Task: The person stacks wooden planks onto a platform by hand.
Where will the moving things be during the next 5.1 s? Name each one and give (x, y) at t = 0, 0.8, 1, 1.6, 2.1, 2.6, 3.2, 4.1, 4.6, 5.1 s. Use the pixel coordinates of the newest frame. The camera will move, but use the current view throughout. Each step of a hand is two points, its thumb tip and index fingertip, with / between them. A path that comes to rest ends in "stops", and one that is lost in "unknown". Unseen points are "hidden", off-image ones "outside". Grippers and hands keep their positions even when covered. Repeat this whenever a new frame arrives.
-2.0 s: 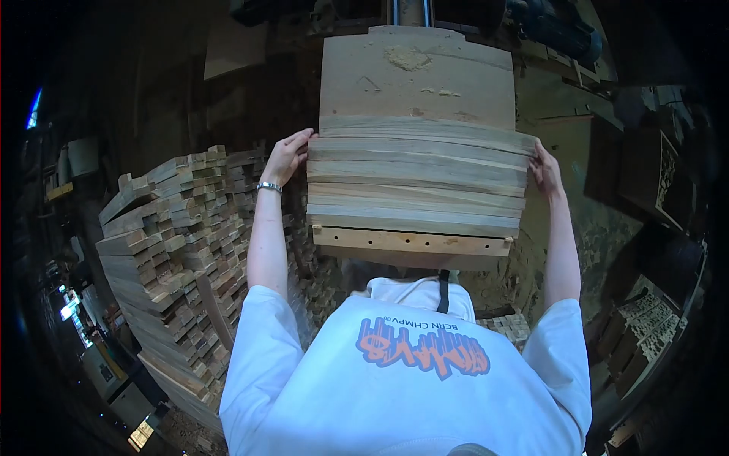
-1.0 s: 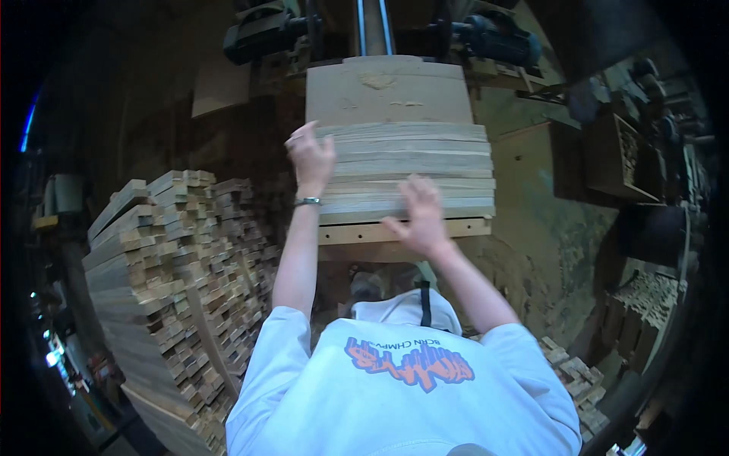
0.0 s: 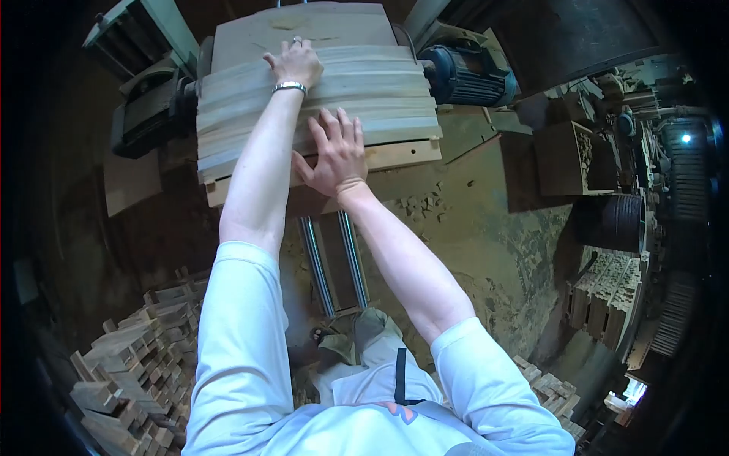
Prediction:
wooden sliding saw platform: (313, 97) (298, 44) (298, 39) (322, 182) (325, 277) stops
bundle of curved wooden planks: (313, 75) (294, 26) (296, 22) (323, 186) (339, 274) (349, 292) outside (607, 421) (573, 427) (570, 435)
bundle of curved wooden planks: (319, 128) (299, 61) (298, 55) (337, 248) (364, 344) (369, 340) (313, 412) outside outside outside
left hand: (312, 53)/(305, 47) (303, 10)/(301, 1) (302, 8)/outside (334, 168)/(325, 143) (367, 297)/(355, 255) (360, 338)/(337, 264) outside (612, 430)/(602, 434) (571, 433)/(563, 433) (567, 440)/(568, 432)
right hand: (294, 154)/(314, 118) (285, 76)/(307, 39) (285, 72)/(308, 35) (322, 283)/(344, 240) (433, 235)/(455, 225) (377, 366)/(363, 327) (369, 407)/(330, 394) outside outside outside

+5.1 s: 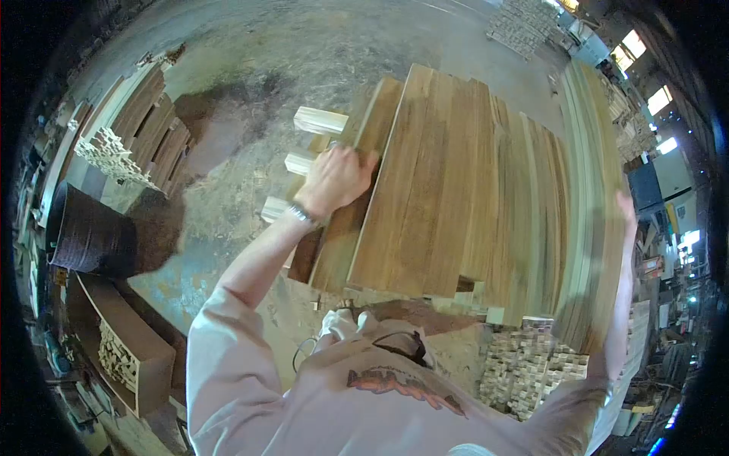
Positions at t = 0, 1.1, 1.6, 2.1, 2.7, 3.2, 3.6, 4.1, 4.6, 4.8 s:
bundle of curved wooden planks: (359, 182) (350, 192) (345, 195) (307, 264) hidden hidden hidden hidden hidden hidden
bundle of curved wooden planks: (595, 199) (523, 165) (521, 182) (390, 192) (401, 192) hidden hidden hidden hidden hidden
single pale wooden plank: hidden hidden hidden hidden hidden hidden hidden (623, 361) (636, 367) (639, 359)
left hand: (371, 156)/(345, 162) (338, 172)/(321, 176) (354, 180)/(331, 175) (464, 103)/(446, 101) (336, 181)/(338, 154) (596, 390)/(594, 373) (613, 374)/(618, 367) (609, 386)/(618, 378) (616, 383)/(621, 383) (626, 364)/(638, 352)
right hand: (619, 195)/(598, 189) (551, 126)/(497, 131) (553, 151)/(502, 142) (485, 70)/(431, 72) (379, 226)/(405, 161) (581, 392)/(588, 378) (617, 392)/(616, 394) (625, 370)/(625, 390) (622, 383)/(624, 397) (625, 376)/(626, 392)

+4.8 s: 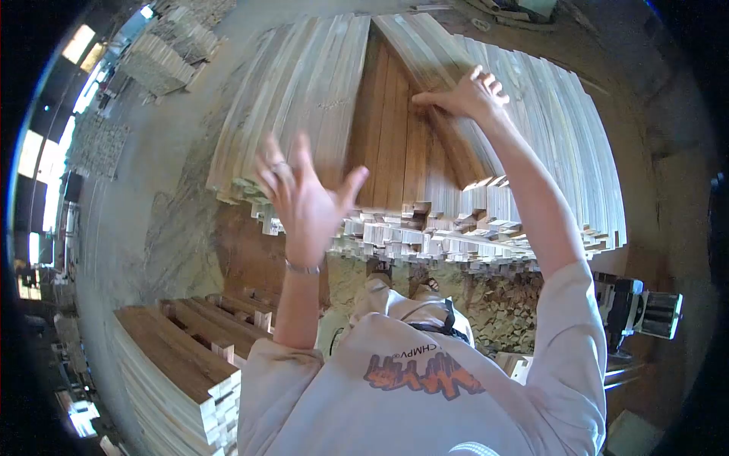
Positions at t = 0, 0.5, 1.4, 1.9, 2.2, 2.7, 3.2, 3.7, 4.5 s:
bundle of curved wooden planks: (444, 97) (504, 144) (533, 178) (590, 359) (561, 419) (522, 420) (520, 423) (509, 411) (510, 409)
bundle of curved wooden planks: (308, 103) (320, 107) (325, 121) (327, 159) (381, 167) (597, 378) (543, 405) (529, 402) (529, 402)
left hand: (348, 169)/(306, 139) (339, 175)/(286, 143) (375, 140)/(306, 108) (381, 179)/(366, 112) (444, 228)/(452, 152) (582, 442)/(611, 401) (533, 424)/(551, 433) (539, 351)/(538, 347) (544, 353)/(540, 348)
right hand: (421, 100)/(481, 70) (519, 185)/(541, 116) (512, 192)/(548, 124) (555, 379)/(621, 352) (535, 429)/(580, 426) (503, 417)/(533, 416) (488, 449)/(488, 455) (474, 454)/(469, 448) (488, 454)/(485, 448)

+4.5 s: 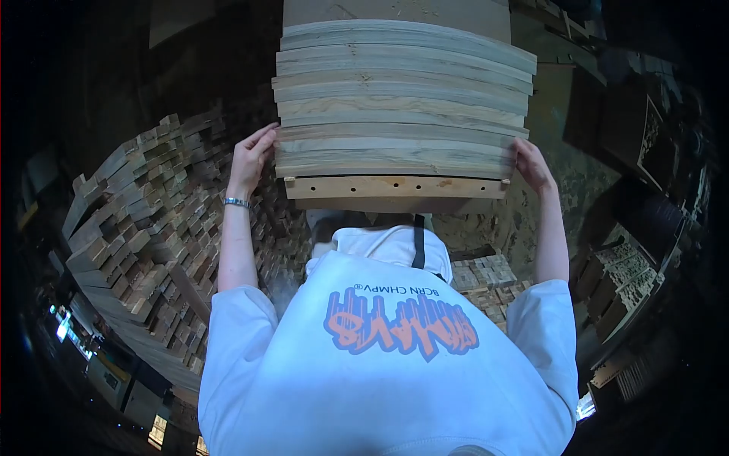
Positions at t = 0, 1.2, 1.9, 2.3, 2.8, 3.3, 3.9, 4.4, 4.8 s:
wooden sliding saw platform: (396, 85) (396, 85) (396, 85) (396, 85) (396, 85) (396, 85) (396, 85) (396, 85) (402, 51)
bundle of curved wooden planks: (399, 142) (398, 140) (402, 138) (402, 138) (402, 138) (402, 138) (402, 138) (402, 138) (403, 112)
bundle of curved wooden planks: (404, 68) (404, 68) (405, 66) (404, 63) (403, 65) (404, 66) (402, 61) (421, 67) (414, 40)
left hand: (272, 132)/(278, 126) (274, 122)/(284, 116) (270, 85)/(274, 83) (269, 85)/(279, 81) (268, 71)/(273, 68) (268, 57)/(282, 60) (265, 44)/(277, 44) (331, 39)/(307, 17) (428, 26)/(418, 2)
right hand: (516, 136)/(506, 130) (512, 114)/(510, 117) (523, 84)/(508, 87) (521, 84)/(512, 84) (517, 80)/(511, 78) (533, 65)/(518, 65) (514, 63)/(506, 67) (407, 166)/(438, 120) (385, 143)/(412, 109)

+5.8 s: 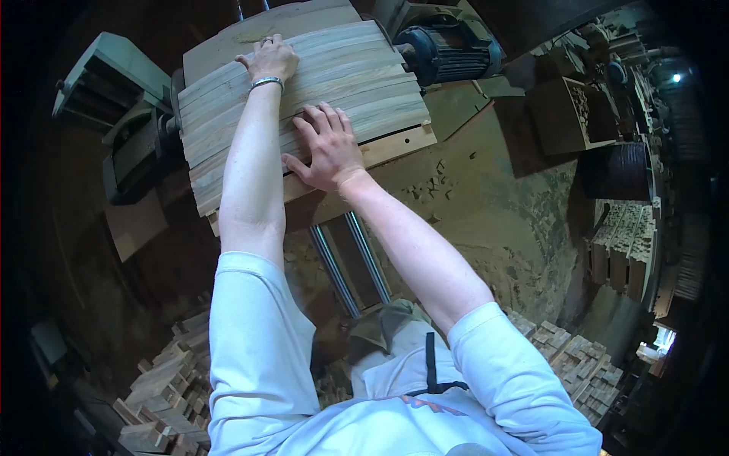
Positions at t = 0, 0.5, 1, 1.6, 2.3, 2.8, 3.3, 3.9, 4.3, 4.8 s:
wooden sliding saw platform: (296, 103) (291, 79) (284, 55) (288, 79) (359, 275) (359, 275) (359, 275) (359, 275) (359, 275) hidden
bundle of curved wooden planks: (310, 142) (299, 111) (291, 76) (304, 120) (376, 304) (389, 331) (389, 331) (417, 316) (395, 351) outside
bundle of curved wooden planks: (293, 80) (286, 52) (281, 26) (285, 57) (352, 265) (369, 294) (360, 268) (387, 371) outside outside
left hand: (287, 46)/(274, 37) (281, 23)/(268, 18) (274, 6)/outside (292, 42)/(274, 32) (319, 323)/(281, 318) (287, 340)/(278, 334) (339, 306)/(319, 266) (399, 404)/(381, 332) outside outside
right hand: (286, 158)/(299, 118) (273, 119)/(288, 83) (260, 80)/(277, 51) (278, 143)/(292, 98) (437, 263)/(467, 236) (457, 264)/(471, 249) (414, 322)/(427, 274) (409, 360)/(375, 329) (365, 411)/(326, 390) outside

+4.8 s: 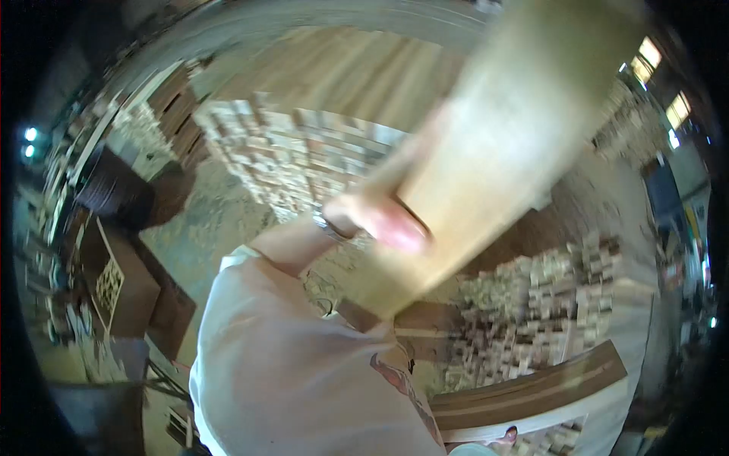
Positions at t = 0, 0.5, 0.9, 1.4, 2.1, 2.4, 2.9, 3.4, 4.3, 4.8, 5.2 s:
bundle of curved wooden planks: (524, 401) (523, 310) (519, 239) (454, 204) (236, 73) (219, 72) (211, 90) (233, 81) hidden hidden hidden
bundle of curved wooden planks: (484, 160) (141, 115) (185, 77) (239, 86) (245, 110) (172, 99) hidden hidden hidden hidden hidden
left hand: (429, 213)/(487, 124) (122, 73)/(149, 59) (190, 42)/(210, 47) (248, 61)/(244, 59) (243, 97)/(242, 97) (164, 52)/(195, 36) (199, 57)/(215, 58) (215, 71)/(231, 74) (512, 318)/(542, 298) (622, 284)/(634, 259) (628, 271)/(635, 249)
right hand: (467, 367)/(487, 362) (388, 265)/(416, 260) (338, 202)/(372, 205) (323, 157)/(357, 162) (231, 26)/(271, 23) (187, 13)/(218, 10) (206, 76)/(221, 53) (216, 82)/(238, 63) (486, 344)/(494, 336) outside outside

